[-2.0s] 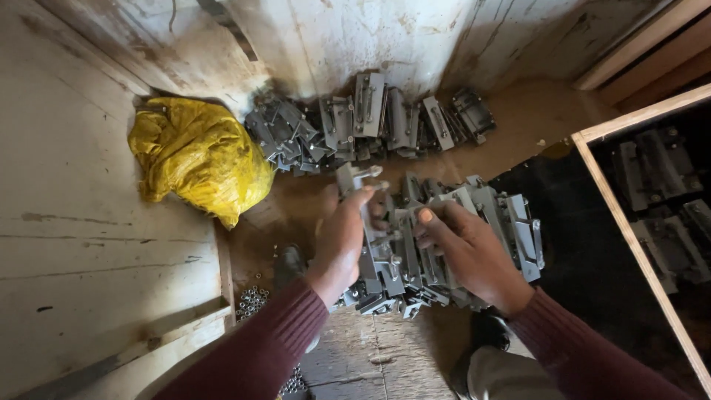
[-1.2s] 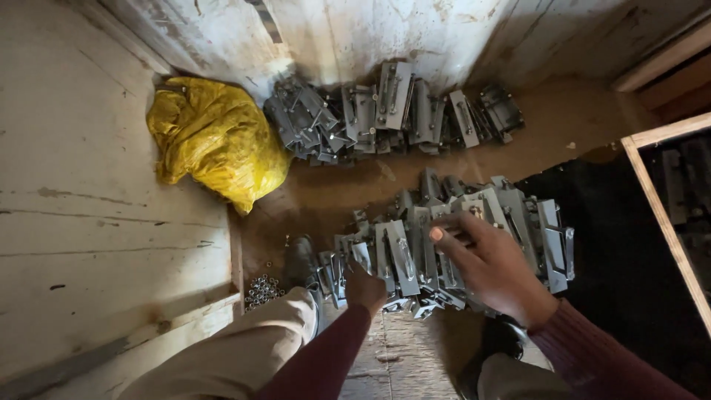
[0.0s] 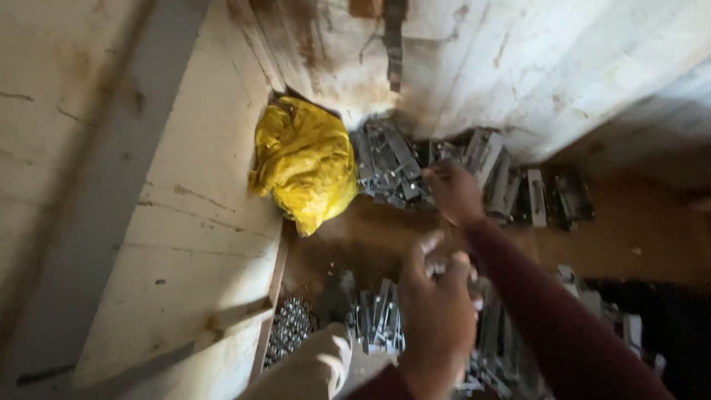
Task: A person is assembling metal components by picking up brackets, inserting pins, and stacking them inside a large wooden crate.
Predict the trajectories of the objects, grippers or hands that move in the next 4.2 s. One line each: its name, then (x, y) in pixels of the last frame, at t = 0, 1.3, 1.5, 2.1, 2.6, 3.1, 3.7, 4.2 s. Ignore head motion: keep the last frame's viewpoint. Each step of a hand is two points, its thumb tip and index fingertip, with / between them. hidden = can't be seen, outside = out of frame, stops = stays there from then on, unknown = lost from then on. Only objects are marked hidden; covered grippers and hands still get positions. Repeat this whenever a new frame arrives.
grey metal bracket with bolts: (442, 164) (579, 326) (612, 356) (641, 377) (601, 357) (599, 366) (612, 380) (603, 376)
left hand: (460, 260)/(448, 238) (545, 250)/(598, 270) (618, 296)/(619, 291) (692, 313)/(651, 324) (666, 323)/(629, 354) (658, 331)/(633, 367) (664, 339)/(640, 378) (671, 341)/(641, 371)
right hand: (427, 176)/(434, 175) (597, 343)/(579, 355) (629, 351)/(596, 397) (706, 357)/(686, 315) (670, 333)/(647, 318) (677, 341)/(634, 338) (682, 358)/(639, 362) (656, 353)/(641, 345)

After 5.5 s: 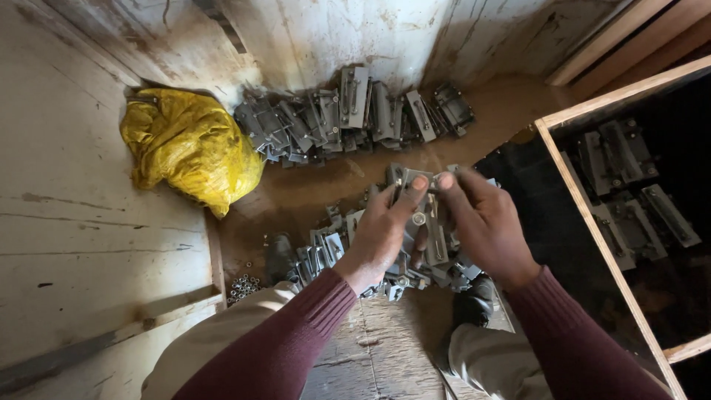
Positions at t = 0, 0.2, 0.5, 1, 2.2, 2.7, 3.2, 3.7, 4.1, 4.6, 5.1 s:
grey metal bracket with bolts: (411, 222) (417, 224) (414, 222) (410, 220) (384, 208) (387, 208) (388, 209) (385, 209) (368, 211) (361, 214) (361, 215)
left hand: (431, 174)/(432, 217) (433, 178)/(435, 218) (428, 179)/(437, 215) (424, 174)/(437, 217) (414, 178)/(394, 193) (419, 179)/(397, 194) (424, 184)/(395, 197) (420, 184)/(391, 196) (385, 168)/(372, 185) (371, 168)/(355, 185) (370, 170)/(356, 186)
right hand: (442, 180)/(436, 196) (448, 180)/(434, 200) (440, 184)/(432, 208) (461, 172)/(441, 196) (418, 193)/(431, 202) (429, 185)/(424, 222) (428, 187)/(423, 215) (422, 192)/(421, 201) (405, 242)/(406, 230) (399, 238)/(403, 227) (398, 233)/(413, 238)

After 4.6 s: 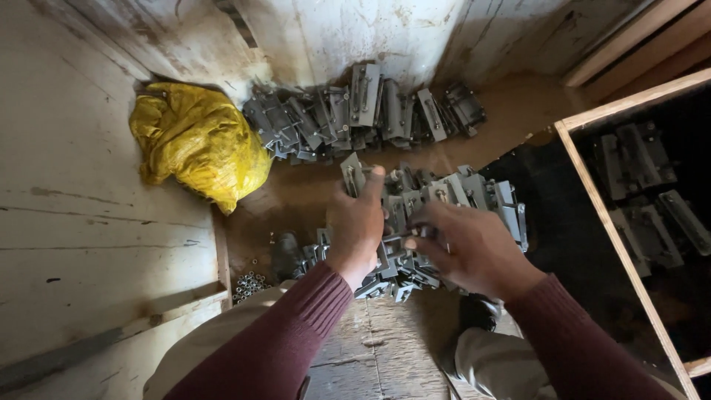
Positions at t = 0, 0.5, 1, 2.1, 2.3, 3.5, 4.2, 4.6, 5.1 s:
grey metal bracket with bolts: (370, 217) (370, 217) (369, 216) (376, 210) (375, 210) (375, 214) (328, 228) (340, 247) (348, 253)
left hand: (382, 170)/(364, 186) (380, 172)/(365, 187) (379, 170)/(367, 185) (366, 158)/(382, 179) (361, 158)/(379, 177) (370, 161)/(384, 180) (343, 193)/(327, 205) (359, 246)/(347, 245) (363, 282)/(351, 245)
right hand: (409, 242)/(413, 230) (409, 237)/(423, 242) (409, 237)/(418, 237) (415, 236)/(422, 253) (413, 250)/(417, 245) (401, 243)/(410, 250) (413, 231)/(412, 239) (412, 232)/(404, 238) (405, 240)/(398, 239)

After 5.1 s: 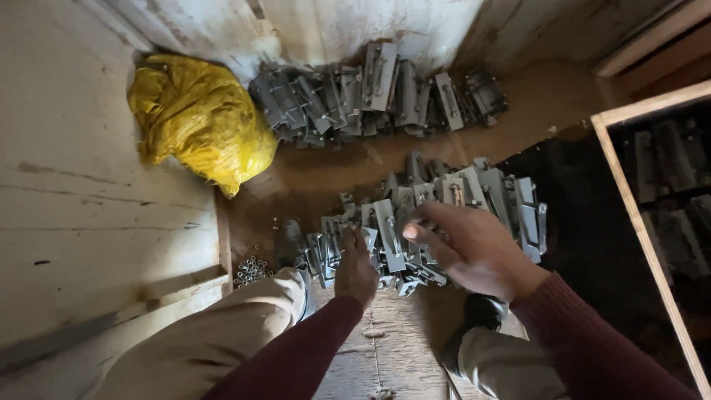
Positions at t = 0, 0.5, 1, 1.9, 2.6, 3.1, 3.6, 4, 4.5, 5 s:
grey metal bracket with bolts: hidden hidden hidden (348, 89) (353, 107) (435, 212) (464, 251) (484, 245) (480, 265) (465, 261)
left hand: (367, 270)/(356, 231) (375, 250)/(365, 248) (398, 196)/(386, 194) (347, 157)/(355, 155) (264, 121)/(299, 138) (406, 138)/(452, 167) (497, 164)/(451, 169) (541, 179)/(477, 174) (485, 195)/(519, 213) (498, 263)/(540, 295)
right hand: (414, 230)/(407, 229) (405, 239)/(400, 231) (405, 223)/(399, 216) (330, 105)/(350, 106) (391, 140)/(360, 102) (458, 213)/(441, 236) (488, 229)/(510, 176) (538, 194)/(501, 236) (539, 229)/(515, 259) (589, 337)/(602, 264)

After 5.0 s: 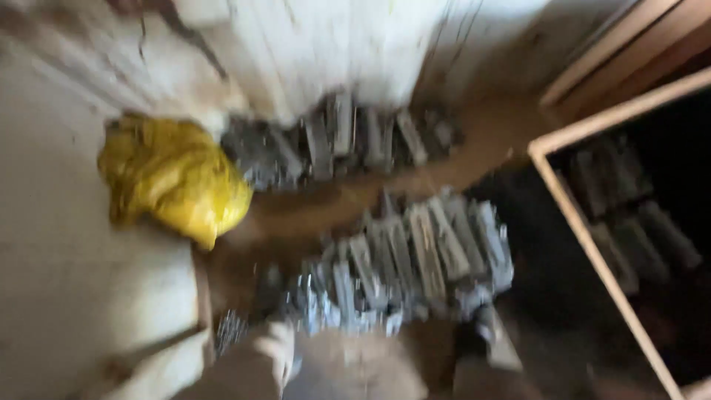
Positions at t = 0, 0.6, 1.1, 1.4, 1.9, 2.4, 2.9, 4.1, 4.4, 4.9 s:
grey metal bracket with bolts: (420, 291) (410, 290) (413, 296) (415, 300) (389, 297) (383, 295) (385, 291) (373, 280) (394, 285) (395, 287)
left hand: (436, 288)/(477, 313) (376, 247)/(386, 242) (432, 276)/(439, 269) (390, 254)/(404, 237) (417, 274)/(396, 244) (400, 281)/(396, 247) (402, 278)/(401, 253) (386, 253)/(373, 242) (411, 256)/(382, 226) (407, 275)/(397, 255)
right hand: (511, 344)/(516, 279) (452, 248)/(400, 258) (452, 239)/(416, 239) (458, 257)/(424, 258) (418, 278)/(408, 259) (423, 261)/(430, 286) (425, 264)/(436, 291) (419, 261)/(408, 248) (426, 240)/(412, 262) (430, 248)/(420, 267)

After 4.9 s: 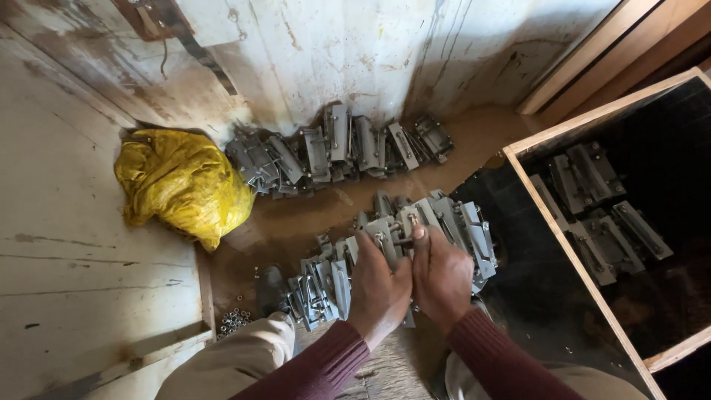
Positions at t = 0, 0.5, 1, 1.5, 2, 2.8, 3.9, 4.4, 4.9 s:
grey metal bracket with bolts: (391, 269) (385, 263) (353, 244) (354, 245) (361, 245) (365, 246) (369, 233) (377, 230) (369, 230)
left hand: (402, 257)/(392, 239) (402, 252)/(392, 243) (358, 214)/(350, 217) (359, 216)/(354, 220) (382, 216)/(349, 217) (381, 210)/(361, 199) (382, 222)/(355, 208) (387, 233)/(370, 198) (380, 228)/(362, 200)
right hand: (423, 232)/(414, 251) (421, 215)/(414, 249) (399, 270)/(393, 242) (375, 307)/(381, 233) (376, 299)/(388, 263) (383, 288)/(385, 262) (391, 274)/(397, 225) (405, 258)/(398, 247) (401, 255)/(402, 244)

